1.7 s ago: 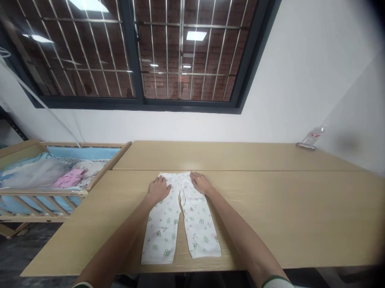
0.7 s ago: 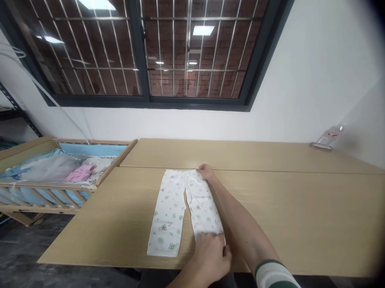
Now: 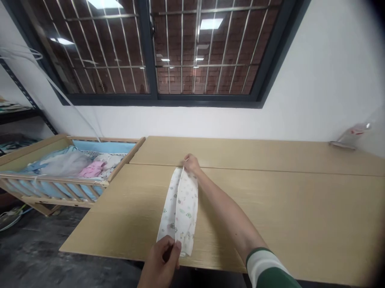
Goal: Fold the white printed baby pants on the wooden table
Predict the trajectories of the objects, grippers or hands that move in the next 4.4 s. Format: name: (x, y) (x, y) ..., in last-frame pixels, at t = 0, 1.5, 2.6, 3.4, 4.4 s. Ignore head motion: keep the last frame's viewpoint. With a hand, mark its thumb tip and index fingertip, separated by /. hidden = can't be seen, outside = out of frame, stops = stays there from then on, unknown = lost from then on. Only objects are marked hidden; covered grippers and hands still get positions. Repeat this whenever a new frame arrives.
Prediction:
white printed baby pants: (179, 208) (179, 205) (191, 206) (193, 208) (195, 195)
left hand: (179, 238)/(175, 260) (180, 270)/(179, 248) (206, 266)/(200, 242) (186, 262)/(191, 251) (185, 180)/(185, 178)
right hand: (184, 164)/(185, 159) (165, 243)/(155, 224) (185, 180)/(181, 171) (204, 278)/(200, 254) (203, 181)/(200, 175)

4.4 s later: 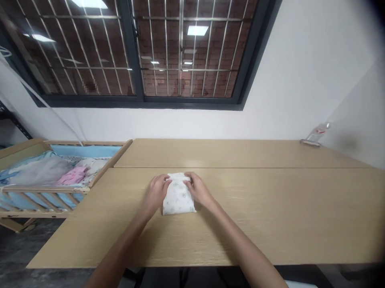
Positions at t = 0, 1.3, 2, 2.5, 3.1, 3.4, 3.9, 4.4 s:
white printed baby pants: (179, 194) (176, 188) (176, 192) (175, 190) (177, 192) (176, 188) stops
left hand: (169, 180)/(170, 179) (180, 219)/(178, 208) (181, 219)/(178, 205) (164, 204)/(167, 205) (166, 195)/(166, 197) (165, 183)/(166, 185) (163, 183)/(164, 185) (163, 180)/(162, 178)
right hand: (186, 180)/(184, 175) (167, 202)/(161, 194) (173, 183)/(168, 175) (183, 206)/(181, 198) (188, 193)/(185, 193) (186, 181)/(184, 179) (186, 180)/(188, 178) (188, 178)/(187, 174)

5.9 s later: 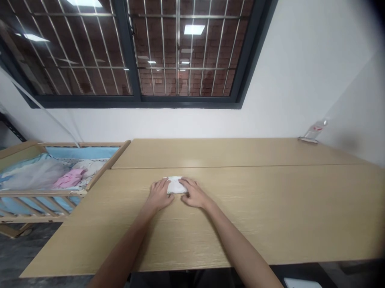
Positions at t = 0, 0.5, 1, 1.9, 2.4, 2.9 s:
left hand: (171, 194)/(171, 182) (169, 188)/(172, 182) (165, 180)/(166, 180) (182, 203)/(177, 192) (191, 213)/(181, 200) (191, 213)/(182, 199)
right hand: (184, 196)/(179, 180) (181, 186)/(181, 182) (179, 184)/(186, 172) (180, 179)/(177, 170) (175, 196)/(168, 187) (177, 185)/(173, 176)

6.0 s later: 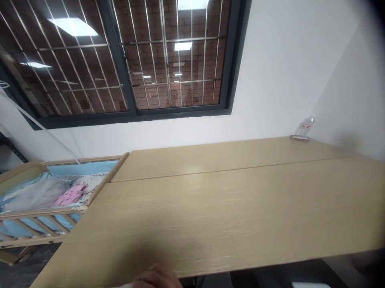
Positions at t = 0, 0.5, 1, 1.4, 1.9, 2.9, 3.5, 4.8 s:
white printed baby pants: hidden (171, 240) (179, 229) (179, 221) (181, 218) (179, 216) (168, 217) (158, 211)

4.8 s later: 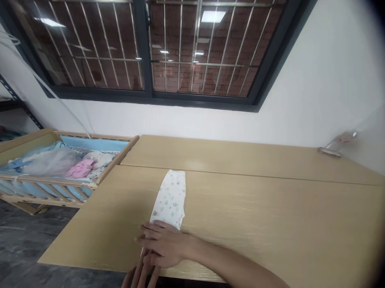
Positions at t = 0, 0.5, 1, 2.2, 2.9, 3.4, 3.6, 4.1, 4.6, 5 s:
white printed baby pants: (168, 208) (168, 216) (180, 211) (185, 221) (187, 196) (186, 193) (187, 195) stops
right hand: (147, 261)/(136, 238) (165, 186)/(164, 176) (175, 177)/(172, 170) (198, 272)/(189, 268) (193, 177)/(192, 178) (181, 198)/(175, 186) (174, 221)/(165, 207) (183, 187)/(177, 178) (194, 196)/(190, 193) (198, 217)/(193, 212)

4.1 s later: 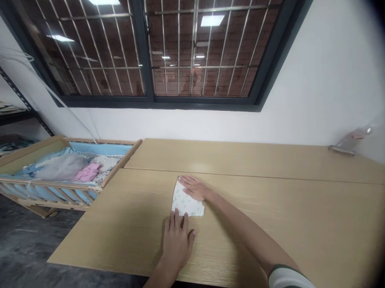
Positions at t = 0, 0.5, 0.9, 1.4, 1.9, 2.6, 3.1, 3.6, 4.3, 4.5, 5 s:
white printed baby pants: (188, 198) (187, 197) (188, 200) (188, 198) (190, 194) (190, 195) (190, 192) (189, 187) (186, 198) stops
left hand: (193, 229)/(187, 213) (176, 218)/(181, 214) (173, 215)/(181, 216) (178, 196)/(179, 196) (180, 186)/(180, 183) (189, 205)/(181, 185) (189, 207)/(188, 188) (181, 189)/(179, 184) (190, 214)/(180, 198) (198, 226)/(192, 210) (195, 223)/(188, 207)
right hand: (184, 189)/(178, 180) (195, 198)/(191, 195) (199, 219)/(194, 214) (198, 195)/(195, 196) (199, 186)/(198, 184) (196, 199)/(198, 185) (196, 207)/(195, 187) (198, 179)/(199, 170) (184, 193)/(179, 182) (174, 222)/(164, 205) (183, 200)/(176, 189)

